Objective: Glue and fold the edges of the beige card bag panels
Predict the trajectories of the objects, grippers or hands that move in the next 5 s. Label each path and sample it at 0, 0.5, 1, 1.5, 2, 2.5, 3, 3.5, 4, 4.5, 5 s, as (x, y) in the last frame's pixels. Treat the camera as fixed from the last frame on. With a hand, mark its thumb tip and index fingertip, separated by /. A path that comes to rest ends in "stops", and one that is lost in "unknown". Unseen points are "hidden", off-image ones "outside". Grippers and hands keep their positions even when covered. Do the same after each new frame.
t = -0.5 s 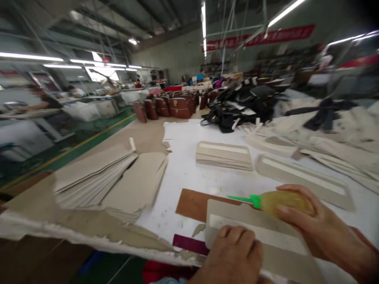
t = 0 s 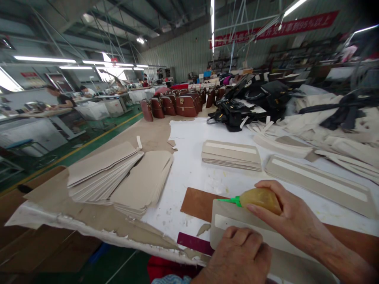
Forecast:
yellow glue bottle with green nozzle: (258, 200) (250, 199) (245, 196) (243, 194) (242, 192) (251, 192) (263, 194) (275, 196) (293, 198) (311, 203) (350, 212)
left hand: (285, 283)/(263, 254) (275, 272)/(264, 253) outside/(264, 254) outside/(264, 255) outside/(264, 255) outside/(265, 252) outside/(266, 254) outside/(267, 255) outside/(268, 255) outside/(268, 253) outside/(268, 251)
right hand: (247, 202)/(254, 190) (243, 198)/(246, 192) (238, 194)/(242, 195) (238, 193)/(240, 192) (238, 191)/(240, 190) (246, 193)/(250, 191) (257, 194)/(260, 191) (267, 197)/(271, 193) (282, 200)/(290, 198) (298, 199)/(307, 201) (327, 205)/(336, 210)

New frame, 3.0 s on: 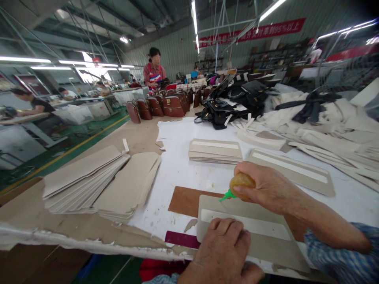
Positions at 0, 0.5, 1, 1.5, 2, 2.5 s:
yellow glue bottle with green nozzle: (242, 186) (252, 187) (267, 187) (282, 189) (311, 194) (327, 198)
right hand: (237, 187)/(240, 183) (245, 189)/(249, 185) (258, 190)/(265, 187) (271, 188)/(279, 189) (294, 190)/(302, 194) (307, 193)/(316, 197)

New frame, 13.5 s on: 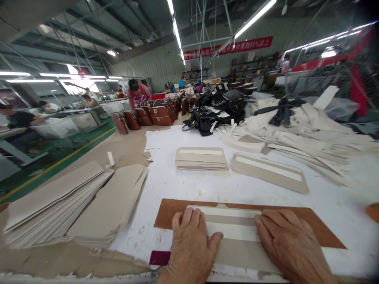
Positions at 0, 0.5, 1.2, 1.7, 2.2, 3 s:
beige card panel with white stripe: (228, 235) (223, 234) (277, 171) (274, 165) (276, 173) (276, 173)
narrow white reinforcing strip: (225, 212) (224, 210) (283, 156) (277, 162) stops
left hand: (214, 231)/(205, 219) (185, 230)/(182, 209) (242, 165)/(239, 147) (212, 187)/(215, 169) (183, 160)/(179, 159) (176, 155)/(174, 156)
right hand: (264, 225)/(259, 221) (259, 236)/(260, 217) (306, 168)/(306, 164) (271, 174)/(265, 171) (217, 157)/(220, 154) (224, 149)/(229, 149)

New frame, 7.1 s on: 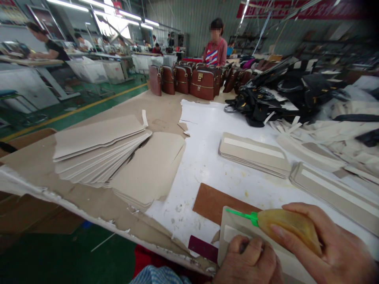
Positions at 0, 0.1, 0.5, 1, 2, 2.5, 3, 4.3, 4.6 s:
yellow glue bottle with green nozzle: hidden (284, 227) (277, 220) (278, 217) (270, 207) (272, 209) (294, 217) (376, 251) outside
left hand: (281, 270)/(270, 256) (282, 272)/(269, 255) (276, 269)/(270, 255) (274, 274)/(268, 253) outside/(269, 252) outside/(268, 252) outside/(269, 252) outside/(271, 253) outside/(268, 251)

